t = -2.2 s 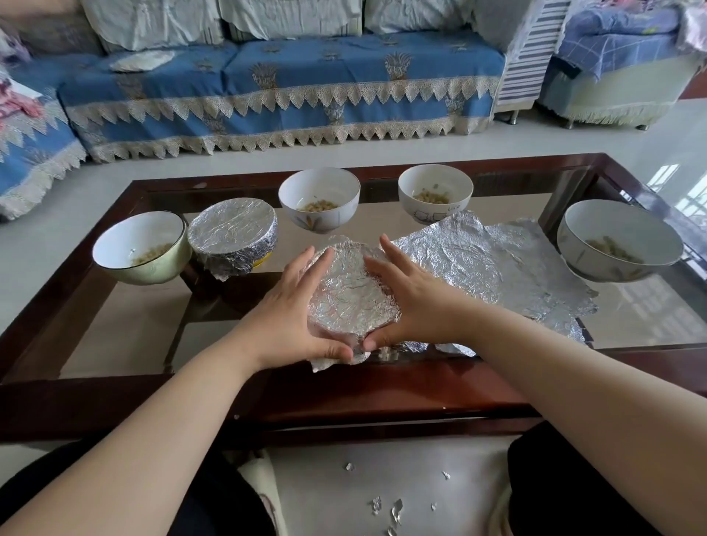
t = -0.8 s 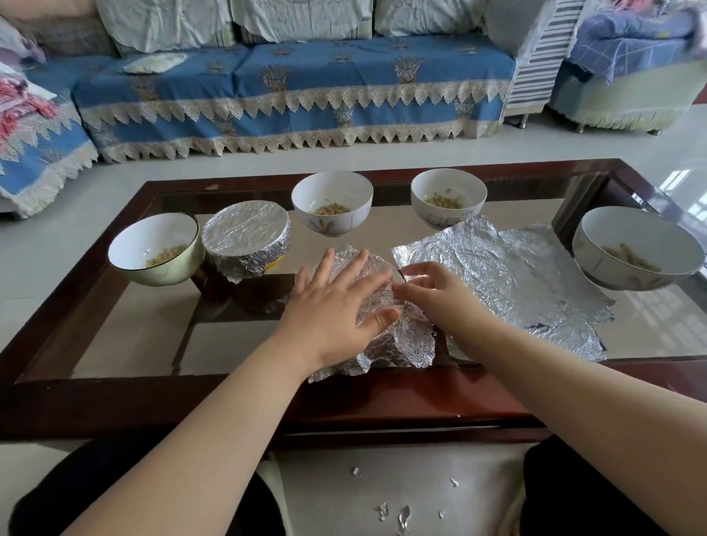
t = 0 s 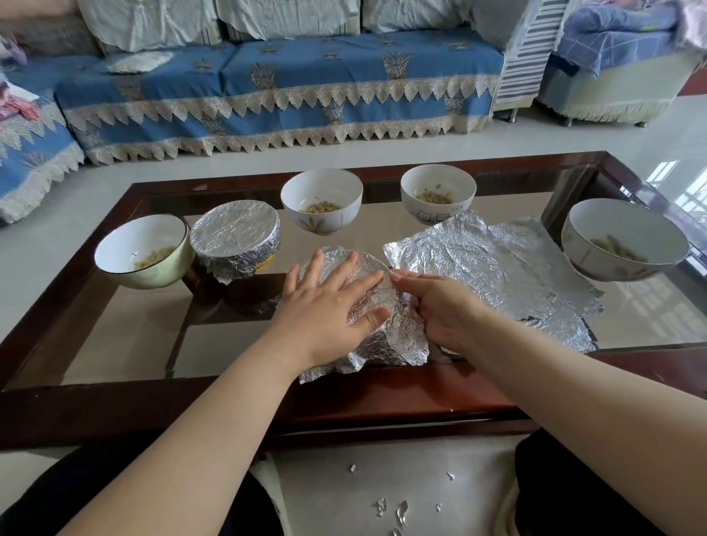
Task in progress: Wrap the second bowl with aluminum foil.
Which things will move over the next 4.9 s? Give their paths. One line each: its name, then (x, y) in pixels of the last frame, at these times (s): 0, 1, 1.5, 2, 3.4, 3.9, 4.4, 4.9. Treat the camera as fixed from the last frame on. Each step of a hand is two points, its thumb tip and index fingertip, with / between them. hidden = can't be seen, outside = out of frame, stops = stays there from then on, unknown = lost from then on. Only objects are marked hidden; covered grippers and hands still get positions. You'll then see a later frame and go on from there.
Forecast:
foil-covered bowl: (351, 307) (347, 307) (342, 310) (335, 313) (338, 314) (338, 314) (337, 313) (331, 313)
left hand: (389, 309)/(382, 265) (388, 307)/(380, 264) (388, 298)/(365, 261) (377, 301)/(371, 260) (382, 302)/(371, 262) (379, 302)/(370, 262) (378, 300)/(367, 261) (372, 291)/(354, 257)
right hand: (388, 281)/(384, 278) (397, 273)/(391, 273) (377, 277)/(382, 280) (377, 274)/(379, 280) (387, 274)/(382, 289) (373, 280)/(370, 276) (387, 269)/(379, 271) (376, 277)/(374, 290)

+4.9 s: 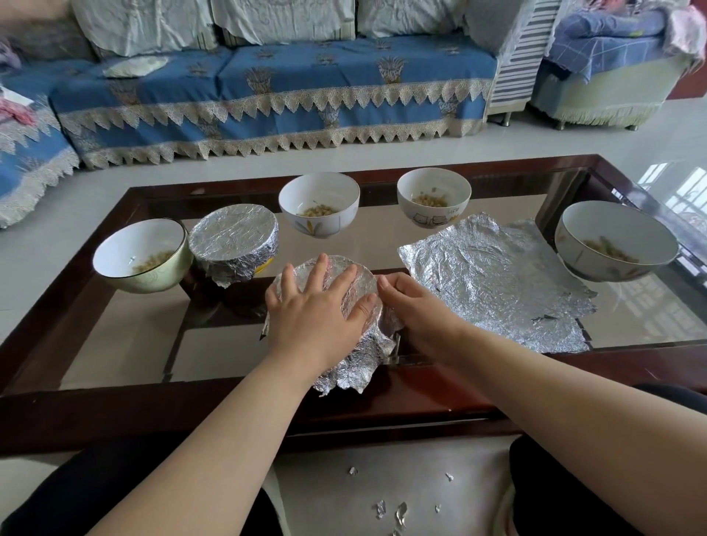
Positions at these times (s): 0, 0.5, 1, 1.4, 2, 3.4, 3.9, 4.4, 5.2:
left hand: (371, 292)/(352, 259) (368, 292)/(352, 258) (358, 295)/(347, 258) (359, 296)/(346, 259) (359, 296)/(347, 260) (370, 337)/(321, 259) (370, 334)/(326, 259) (373, 333)/(331, 260) (375, 315)/(334, 264)
right hand: (374, 279)/(372, 292) (375, 282)/(364, 285) (365, 294)/(359, 287) (370, 287)/(364, 290) (370, 285)/(363, 286) (378, 284)/(368, 293) (376, 283)/(374, 305) (369, 306)/(359, 294) (375, 274)/(378, 294)

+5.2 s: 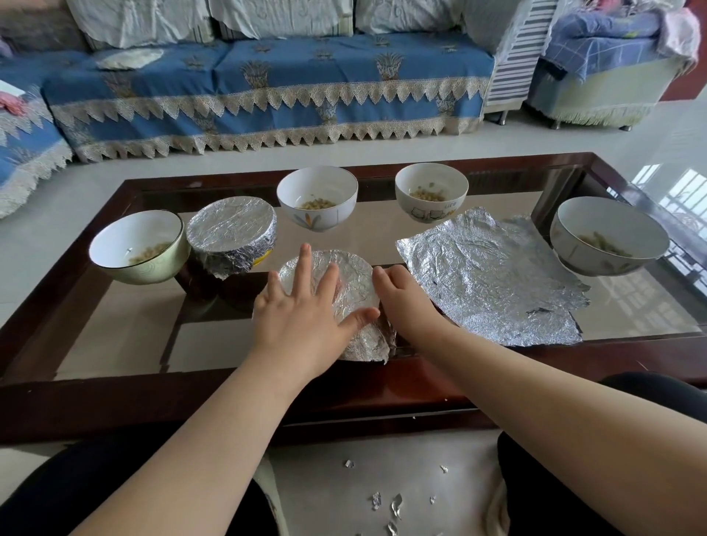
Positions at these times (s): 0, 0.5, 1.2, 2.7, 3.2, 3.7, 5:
left hand: (373, 305)/(332, 256) (369, 315)/(363, 264) (367, 306)/(359, 263) (363, 286)/(339, 257) (364, 298)/(351, 258) stops
right hand: (374, 266)/(376, 286) (378, 267)/(379, 295) (379, 272)/(380, 297) (362, 272)/(368, 280) (365, 270)/(362, 279) (365, 285)/(351, 282) (365, 279)/(365, 293)

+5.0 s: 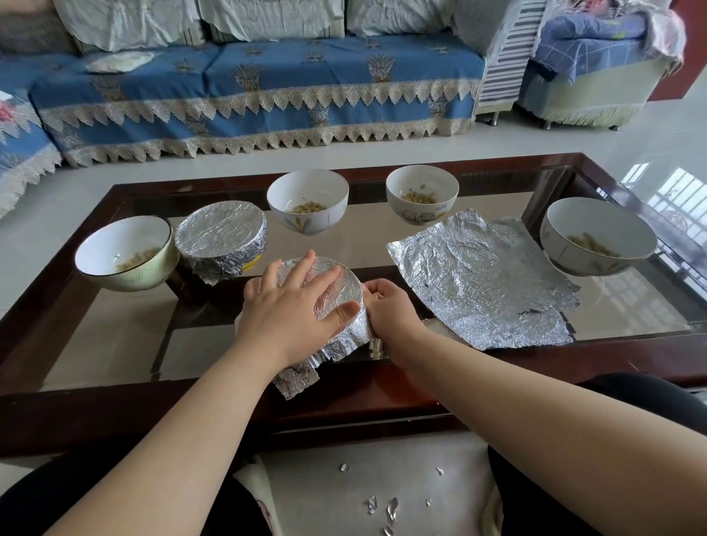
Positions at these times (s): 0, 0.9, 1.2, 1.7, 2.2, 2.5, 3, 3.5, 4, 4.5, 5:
foil-covered bowl: (307, 313) (304, 315) (301, 320) (298, 321) (296, 319) (295, 319) (294, 319) (296, 319) (292, 318) (297, 319) (298, 319)
left hand: (355, 304)/(338, 260) (348, 284)/(323, 257) (343, 299)/(317, 258) (339, 301)/(317, 260) (342, 298)/(319, 261) (343, 298)/(318, 262) (346, 300)/(319, 261) (346, 295)/(318, 261) (337, 283)/(311, 256) (352, 317)/(322, 262) (349, 318)/(326, 262)
right hand: (356, 282)/(356, 297) (356, 276)/(354, 294) (346, 277)/(341, 294) (344, 287)/(332, 295) (344, 280)/(339, 299) (344, 281)/(351, 303) (338, 291)/(333, 291) (340, 288)/(346, 290) (335, 286)/(335, 292) (335, 285)/(322, 288) (338, 280)/(325, 290)

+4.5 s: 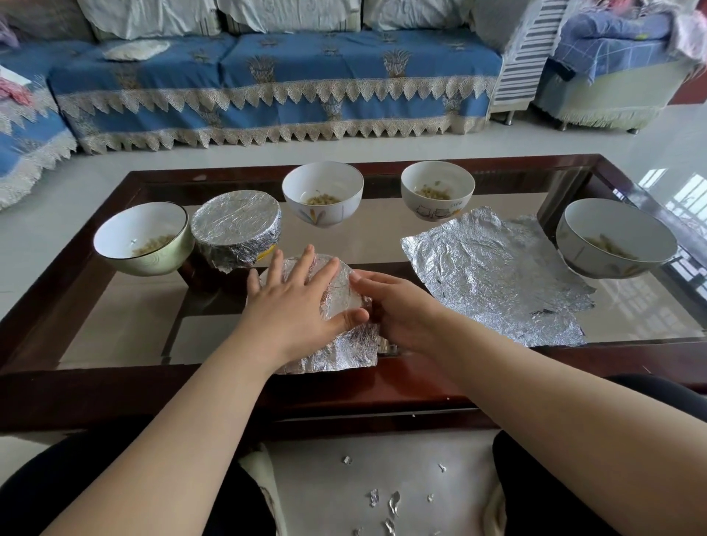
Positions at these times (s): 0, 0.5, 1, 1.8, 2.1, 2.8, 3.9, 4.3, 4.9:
left hand: (367, 309)/(336, 254) (364, 310)/(341, 254) (366, 310)/(340, 253) (359, 294)/(340, 252) (355, 291)/(336, 250) (333, 282)/(323, 245) (334, 281)/(322, 245) (336, 277)/(321, 245) (350, 313)/(330, 255)
right hand: (349, 277)/(336, 279) (352, 272)/(339, 281) (352, 272)/(346, 287) (349, 288)/(353, 281) (367, 292)/(355, 290) (349, 285)/(334, 284) (352, 283)/(348, 283) (349, 281)/(345, 288) (346, 286)/(338, 285)

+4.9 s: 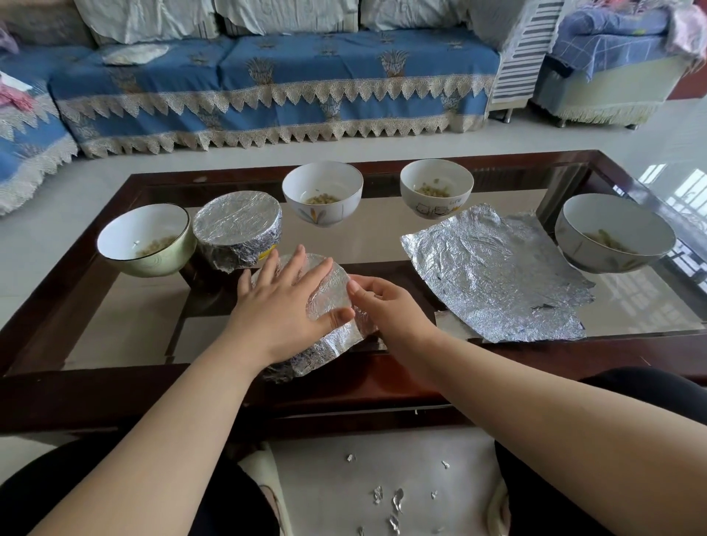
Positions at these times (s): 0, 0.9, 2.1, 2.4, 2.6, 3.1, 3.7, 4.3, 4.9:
left hand: (352, 310)/(331, 253) (352, 306)/(329, 253) (349, 274)/(326, 247) stops
right hand: (347, 283)/(340, 283) (347, 286)/(345, 296) (354, 300)/(339, 289) (354, 297)/(341, 290) (354, 291)/(338, 282) (354, 289)/(336, 283) (353, 284)/(344, 290) (351, 282)/(344, 292) (365, 279)/(373, 313)

